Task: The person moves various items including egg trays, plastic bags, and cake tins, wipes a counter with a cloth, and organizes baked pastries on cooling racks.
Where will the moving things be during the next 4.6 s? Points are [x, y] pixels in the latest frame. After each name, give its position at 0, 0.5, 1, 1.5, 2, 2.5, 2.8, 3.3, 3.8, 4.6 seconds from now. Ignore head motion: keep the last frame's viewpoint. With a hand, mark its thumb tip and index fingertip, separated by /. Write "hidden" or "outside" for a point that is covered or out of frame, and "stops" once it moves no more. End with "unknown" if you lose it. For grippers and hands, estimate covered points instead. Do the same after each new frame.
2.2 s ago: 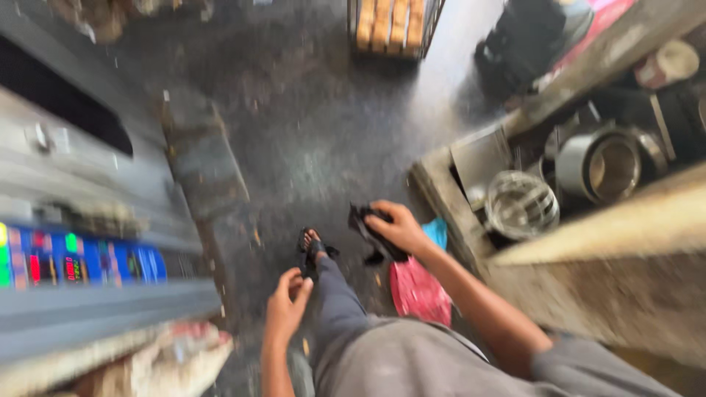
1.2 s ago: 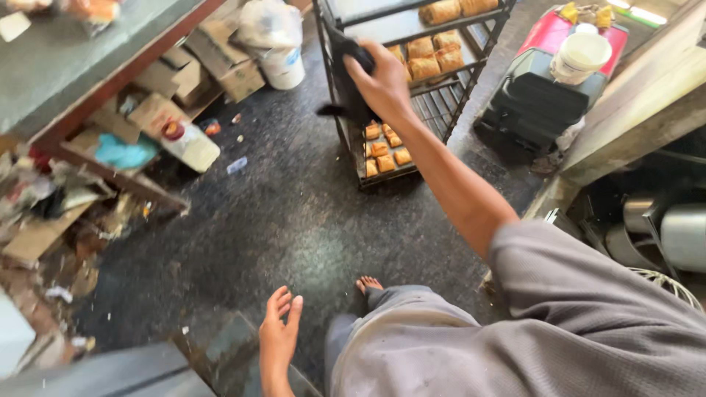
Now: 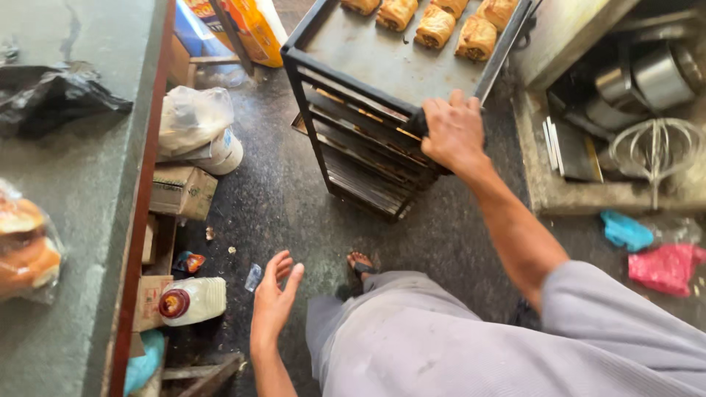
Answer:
black cloth: [419, 121] [541, 191] [582, 235] [601, 222] [607, 214] [614, 199] [564, 231] [393, 211] [496, 240] [337, 303]
black metal tray rack: [397, 99] [439, 149] [439, 154] [437, 141] [448, 139] [449, 140] [446, 136] [406, 127] [401, 158] [406, 154]
left hand: [296, 267]/[282, 252] [270, 205]/[271, 193] [412, 146]/[410, 130] [485, 118]/[520, 107] [495, 120]/[528, 99] [418, 57]/[428, 18] [366, 37]/[367, 2] [304, 82]/[304, 72] [293, 114]/[299, 102] [248, 193]/[258, 179]
right hand: [427, 138]/[430, 114] [532, 226]/[529, 194] [575, 248]/[586, 212] [568, 246]/[594, 211] [570, 245]/[594, 211] [592, 229]/[598, 200] [565, 239]/[585, 208] [396, 229]/[416, 191] [491, 245]/[519, 235] [358, 309]/[351, 295]

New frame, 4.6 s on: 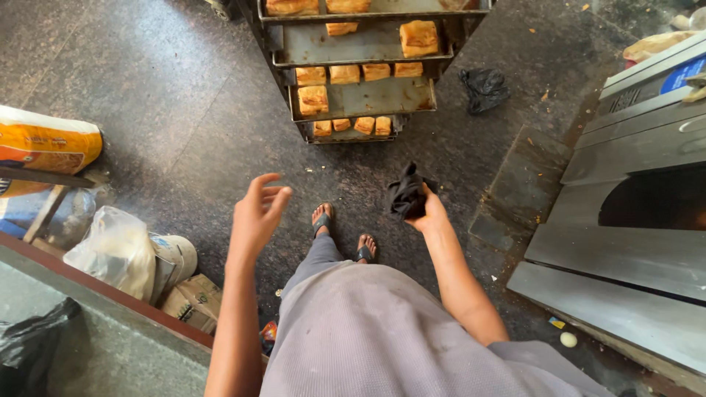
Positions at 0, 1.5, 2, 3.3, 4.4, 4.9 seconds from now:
black cloth: [407, 194] [389, 250] [417, 274] [373, 204] [361, 210] [365, 206]
baking tray of large puff pastries: [362, 92] [393, 153] [426, 184] [374, 96] [384, 108] [378, 101]
square puff pastry: hidden [408, 172] [408, 172] [408, 172] [409, 154] [415, 137]
left hand: [286, 194]/[275, 180] [274, 190]/[267, 181] [274, 217]/[262, 199] [348, 130]/[335, 101] [427, 152]/[428, 104] [417, 106]/[434, 101]
right hand: [423, 179]/[408, 178] [402, 238]/[398, 237] [434, 256]/[425, 254] [388, 194]/[382, 191] [381, 185]/[372, 177] [383, 186]/[377, 182]

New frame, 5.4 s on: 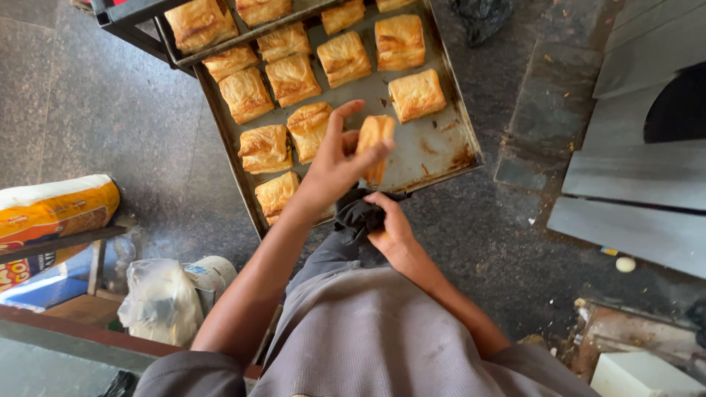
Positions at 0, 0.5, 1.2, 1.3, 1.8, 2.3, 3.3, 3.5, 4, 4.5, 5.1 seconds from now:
black cloth: [357, 214] [361, 211] [316, 64] [320, 75] [337, 95] [359, 182] [338, 116] [337, 114] [361, 184] [371, 219] [384, 266]
baking tray of large puff pastries: [336, 110] [339, 109] [332, 34] [330, 39] stops
baking tray of browned puff pastries: [321, 95] [321, 95] [321, 95] [321, 95] [321, 95] [321, 95] [335, 73] [334, 68] [356, 126] [361, 171] [372, 200]
square puff pastry: [375, 147] [360, 110] hidden hidden hidden hidden hidden hidden hidden hidden hidden
left hand: [388, 147]/[364, 101] [362, 135]/[330, 72] [199, 189]/[160, 179] [205, 188]/[167, 178] [221, 146]/[189, 134] [271, 191]/[246, 187] [305, 177]/[293, 171] [310, 177]/[299, 170] [310, 174]/[302, 165] [307, 167]/[299, 156] [286, 170]/[282, 164]
right hand: [370, 194]/[363, 191] [373, 194]/[365, 193] [332, 49]/[320, 44] [332, 55]/[320, 50] [347, 80]/[338, 75] [362, 162]/[356, 164] [344, 107]/[341, 107] [345, 102]/[346, 100] [370, 171]/[368, 171] [379, 206]/[377, 206] [394, 252]/[389, 254]

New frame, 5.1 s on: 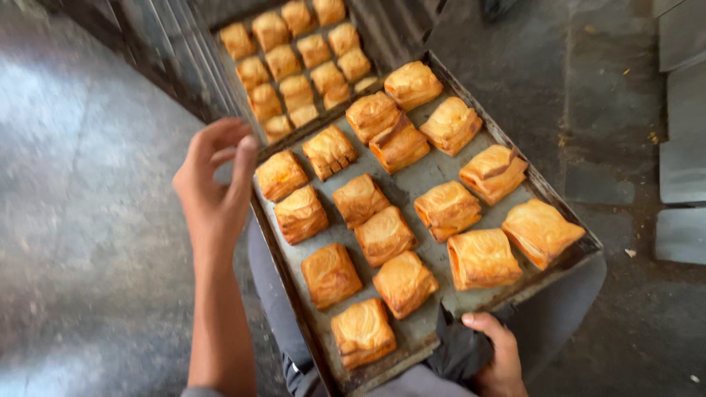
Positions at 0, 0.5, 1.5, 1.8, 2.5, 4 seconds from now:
black cloth: [460, 348] [436, 257] [386, 37] outside [337, 138] [390, 238]
baking tray of browned puff pastries: [414, 221] [412, 145] outside outside hidden hidden
baking tray of closely packed puff pastries: [298, 64] [298, 64] [298, 64] [298, 64] [298, 64] [343, 145]
left hand: [245, 142]/[236, 129] [155, 104]/[128, 102] [191, 145]/[168, 142] [224, 172]/[204, 169] [260, 199]/[240, 195] [262, 166]/[246, 157]
right hand: [475, 315]/[463, 321] [454, 226]/[446, 227] outside outside [342, 115]/[336, 118] [402, 213]/[402, 214]

